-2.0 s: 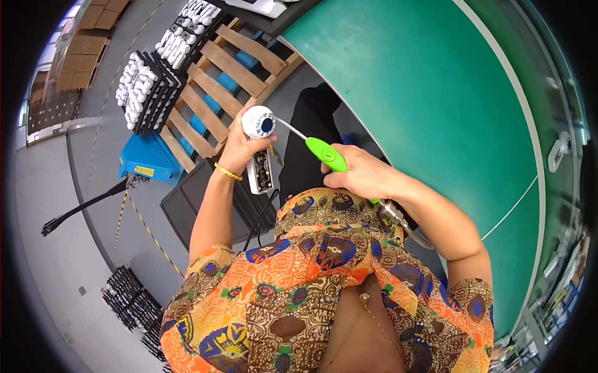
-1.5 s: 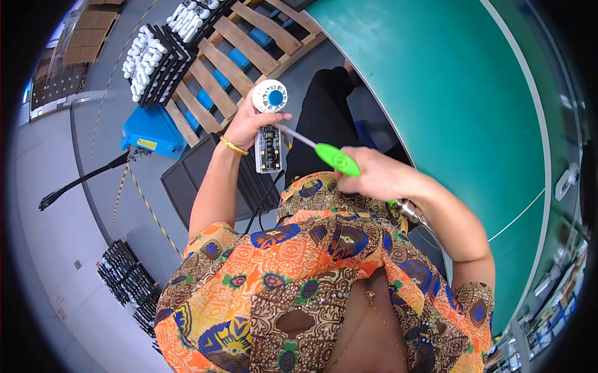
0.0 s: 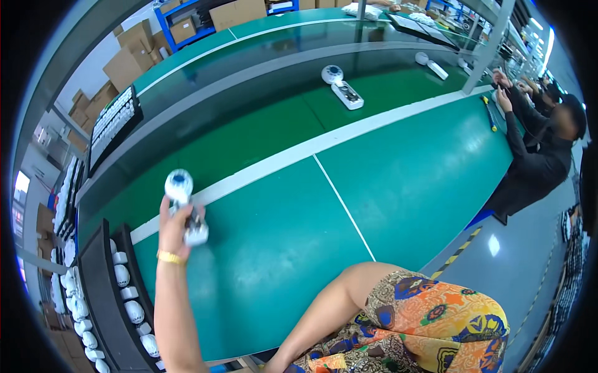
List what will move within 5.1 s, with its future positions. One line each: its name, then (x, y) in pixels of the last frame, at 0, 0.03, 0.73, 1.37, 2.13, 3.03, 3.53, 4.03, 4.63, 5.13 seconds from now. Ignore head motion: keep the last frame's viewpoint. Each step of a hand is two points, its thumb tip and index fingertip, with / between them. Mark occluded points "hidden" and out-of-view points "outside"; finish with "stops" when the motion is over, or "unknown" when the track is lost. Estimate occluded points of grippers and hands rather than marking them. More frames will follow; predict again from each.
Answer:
green air blow gun: hidden hidden outside (306, 351) (252, 364) outside outside outside (257, 368) (236, 346)
white handheld fan: (186, 205) (190, 188) (285, 105) stops
white handheld fan: hidden hidden (71, 293) (75, 293) outside outside outside outside outside (136, 257)
left hand: (188, 213)/(176, 198) (195, 194)/(181, 180) (86, 232)/(77, 224) (84, 296)/(78, 310) unknown
right hand: outside outside outside (326, 337)/(322, 341) outside outside outside outside outside (247, 358)/(244, 361)

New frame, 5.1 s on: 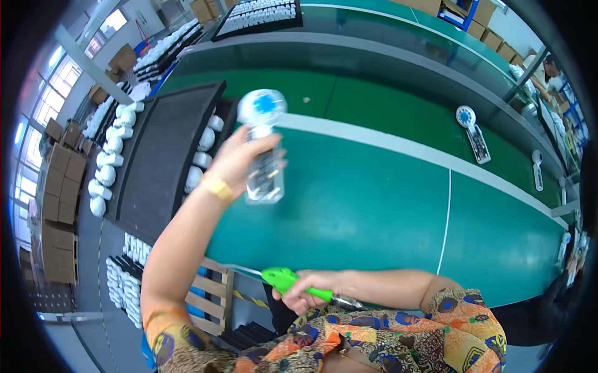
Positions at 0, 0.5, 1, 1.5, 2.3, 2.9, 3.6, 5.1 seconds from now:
green air blow gun: (282, 280) (292, 276) (279, 267) (117, 243) (123, 264) (97, 248) (121, 289) (292, 230)
white handheld fan: (263, 143) (448, 111) stops
white handheld fan: (98, 205) (98, 205) (96, 207) (63, 210) (100, 258) (104, 248) (105, 239) (338, 69)
left hand: (276, 140)/(271, 128) (277, 92)/(269, 71) (113, 214)/(100, 203) (65, 211)/(70, 206) (94, 237)/(112, 228) (99, 225)/(116, 222) (100, 211)/(114, 212) (170, 97)/(162, 83)
right hand: (287, 297)/(276, 297) (293, 287)/(288, 296) (267, 269)/(275, 276) (105, 253)/(128, 263) (104, 280)/(133, 284) (82, 266)/(105, 274) (109, 300)/(129, 299) (271, 244)/(277, 248)

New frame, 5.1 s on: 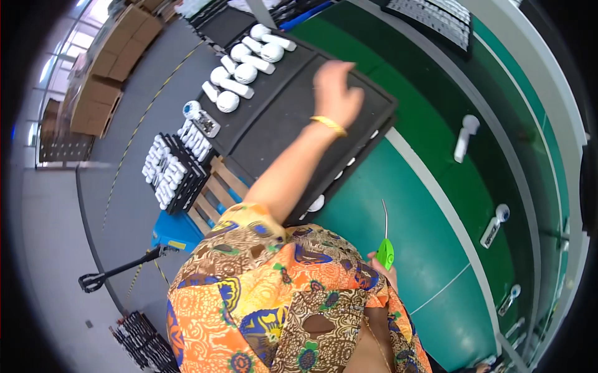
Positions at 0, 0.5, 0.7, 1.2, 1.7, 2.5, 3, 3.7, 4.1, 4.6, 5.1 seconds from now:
green air blow gun: (385, 255) (363, 251) (361, 249) (346, 250) (351, 255) (352, 254) (347, 257) (383, 256) (389, 264) (390, 269) (384, 262)
white handheld fan: (201, 118) (196, 121) (199, 118) (265, 159) (310, 197) (313, 214) (323, 223) (421, 177) (473, 144) stops
white handheld fan: (221, 97) (221, 97) (221, 97) (221, 97) (221, 97) (221, 97) (221, 97) (221, 97) (221, 97) (209, 101) (209, 110)
left hand: (348, 89)/(346, 67) (208, 115)/(185, 122) (206, 117)/(203, 121) (260, 148)/(268, 145) (317, 186)/(306, 173) (317, 191)/(309, 177) (320, 171)/(324, 176) (397, 163)/(396, 154) (413, 120)/(413, 102) (237, 109)/(223, 90) (211, 107)/(201, 92)
right hand: (372, 258)/(368, 255) (350, 257)/(351, 255) (346, 256)/(349, 255) (328, 260)/(328, 256) (330, 266)/(336, 263) (334, 266)/(340, 264) (330, 274)/(340, 270) (378, 256)/(367, 255) (391, 264)/(376, 261) (387, 270)/(375, 266) (375, 267)/(369, 260)

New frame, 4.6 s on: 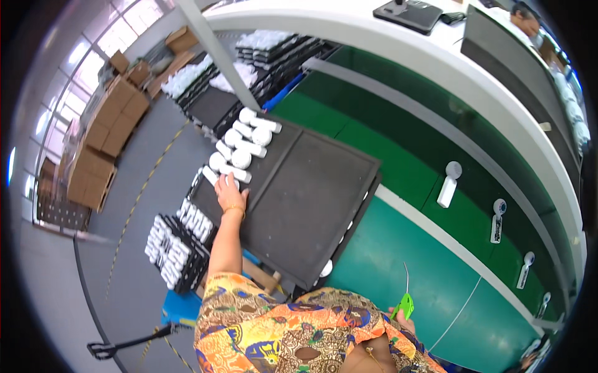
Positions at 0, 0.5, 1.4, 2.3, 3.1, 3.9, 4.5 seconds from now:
green air blow gun: (405, 307) (398, 301) (369, 293) (373, 295) (369, 314) (374, 304) (404, 287)
white handheld fan: (221, 181) (227, 194) (316, 220) (342, 276) (345, 275) (354, 264) (420, 185)
left hand: (246, 188)/(232, 171) (229, 188)/(218, 175) (319, 204)/(303, 185) (330, 234)/(344, 236) (333, 232)/(347, 234) (339, 221)/(353, 223) (412, 178)/(412, 151)
right hand: (403, 308)/(391, 307) (391, 306)/(384, 303) (359, 305)/(357, 299) (363, 309)/(367, 306) (361, 325)/(368, 320) (367, 315)/(372, 310) (392, 293)/(391, 295)

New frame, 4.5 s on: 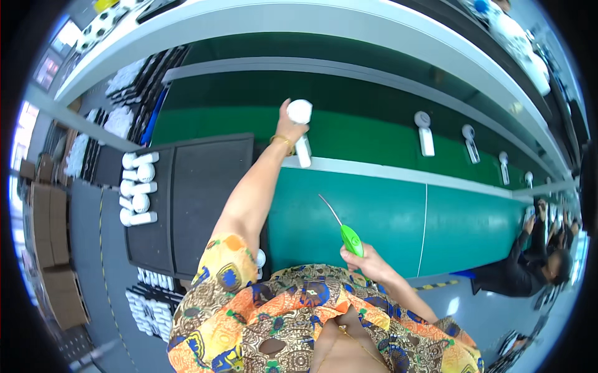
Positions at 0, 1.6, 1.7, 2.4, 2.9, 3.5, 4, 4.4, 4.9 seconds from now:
green air blow gun: (351, 241) (304, 265) (301, 269) (317, 276) (321, 260) (325, 271) (316, 284) (335, 260) (343, 244)
white handheld fan: (301, 131) (365, 132) stops
white handheld fan: (137, 218) hidden hidden (252, 239) (259, 231) (262, 234) (261, 231) (289, 195) (321, 110)
left hand: (303, 127)/(290, 100) (140, 234)/(145, 221) (143, 236)/(147, 220) (257, 230)/(252, 221) (262, 224)/(258, 214) (268, 228)/(263, 219) (269, 218)/(267, 210) (296, 198)/(293, 186) (318, 116)/(315, 102)
right hand: (340, 253)/(342, 255) (303, 281)/(309, 265) (300, 284)/(305, 268) (309, 295)/(316, 285) (312, 280)/(320, 273) (317, 287)/(323, 278) (321, 294)/(320, 283) (330, 280)/(335, 271) (337, 260)/(341, 256)

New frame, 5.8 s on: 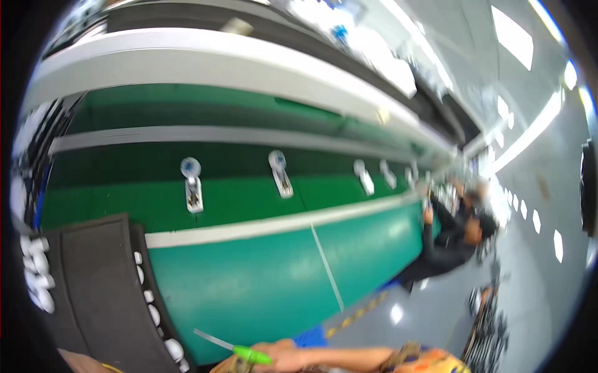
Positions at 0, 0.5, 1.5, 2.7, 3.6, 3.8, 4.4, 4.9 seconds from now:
green air blow gun: (252, 355) (231, 345) (223, 337) (212, 340) (240, 340) stops
white handheld fan: hidden hidden hidden hidden (106, 298) (104, 292) (156, 323) (161, 324)
left hand: (121, 363)/(57, 223) (84, 310)/(78, 265) unknown
right hand: (257, 368)/(255, 355) (233, 355)/(236, 345) (228, 354)/(226, 339) (219, 357)/(213, 337) (243, 356)/(244, 341) (241, 357)/(240, 342) (241, 358)/(241, 353) (241, 359)/(243, 351)

